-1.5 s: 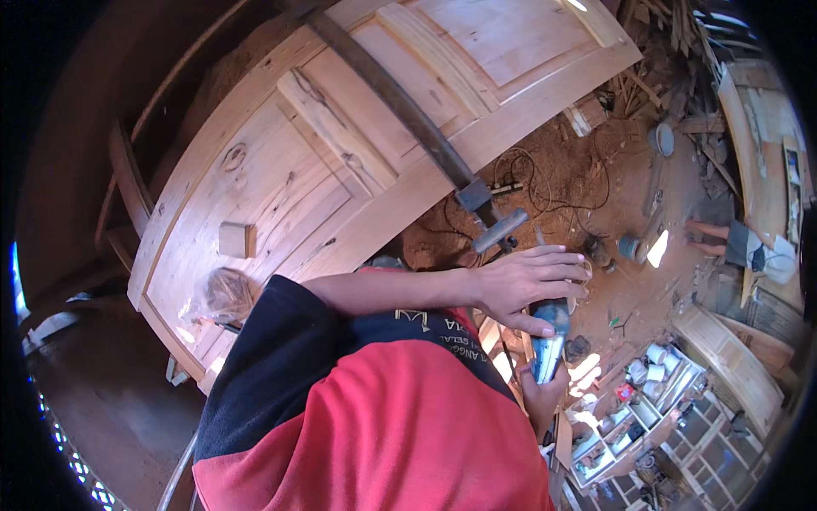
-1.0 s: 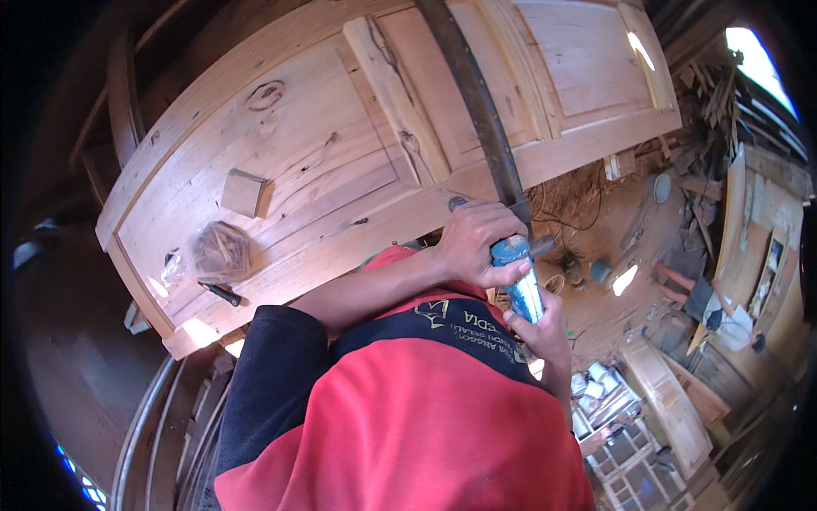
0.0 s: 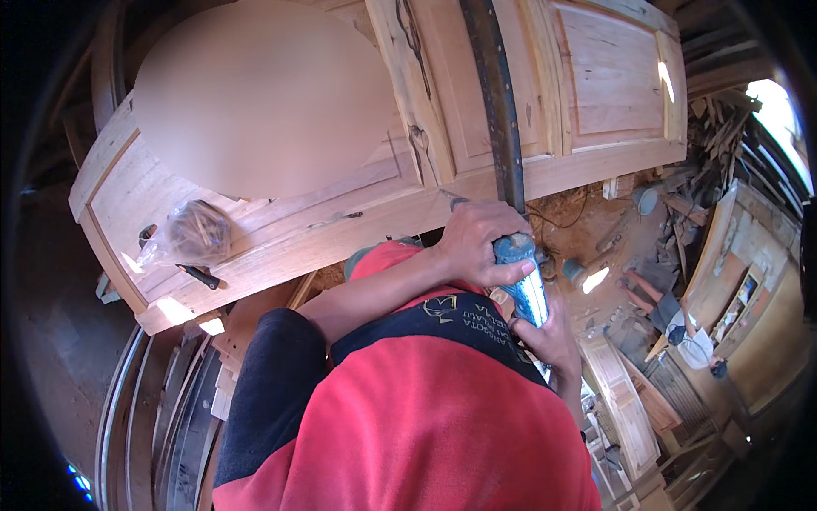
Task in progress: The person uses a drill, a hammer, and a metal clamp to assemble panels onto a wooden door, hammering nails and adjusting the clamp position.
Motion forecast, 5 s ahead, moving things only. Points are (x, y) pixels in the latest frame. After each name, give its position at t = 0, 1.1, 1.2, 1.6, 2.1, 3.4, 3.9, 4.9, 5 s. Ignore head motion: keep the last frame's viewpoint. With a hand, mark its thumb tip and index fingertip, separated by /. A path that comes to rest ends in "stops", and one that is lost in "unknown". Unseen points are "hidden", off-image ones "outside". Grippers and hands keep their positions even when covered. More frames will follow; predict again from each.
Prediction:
blue corded electric drill: (521, 271) (503, 259) (500, 257) (489, 240) (599, 293) (640, 217) (634, 213) (614, 199) (609, 198)
left hand: (524, 270)/(522, 239) (507, 260)/(505, 232) (505, 260)/(504, 232) (494, 236)/(493, 217) (616, 283)/(605, 255) (657, 180)/(642, 186) (651, 177)/(633, 179) (628, 165)/(614, 170) (621, 163)/(609, 168)
right hand: (516, 322)/(515, 292) (504, 308)/(505, 285) (503, 307)/(504, 284) (490, 288)/(497, 269) (578, 333)/(577, 310) (635, 238)/(625, 241) (629, 234)/(620, 241) (610, 222)/(601, 229) (605, 219)/(598, 226)

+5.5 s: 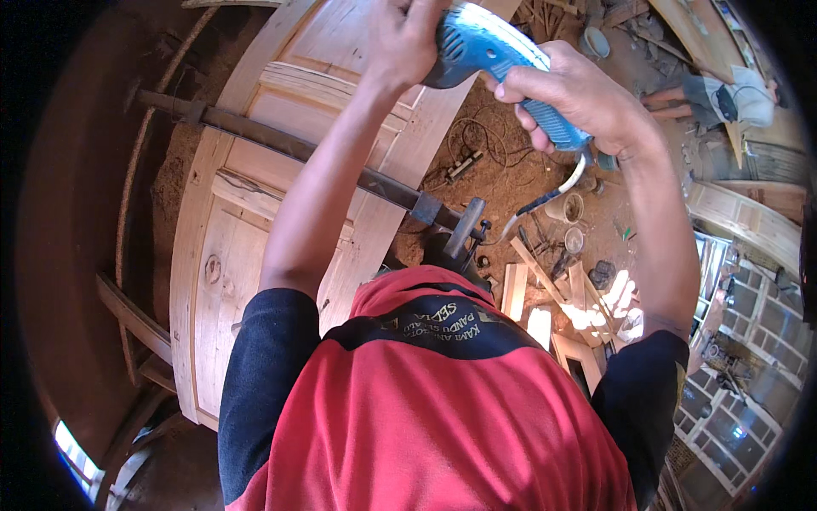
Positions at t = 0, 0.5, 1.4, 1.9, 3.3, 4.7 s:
blue corded electric drill: (489, 49) (164, 164) (163, 157) (168, 165) (145, 127) (242, 24)
left hand: (429, 6)/(435, 18) (130, 158)/(148, 149) (137, 161)/(153, 159) (145, 169)/(155, 156) (122, 134)/(134, 125) (224, 17)/(234, 17)
right hand: (495, 90)/(502, 102) (163, 192)/(183, 184) (155, 174)/(170, 168) (159, 184)/(170, 182) (136, 147)/(153, 141) (232, 32)/(248, 31)

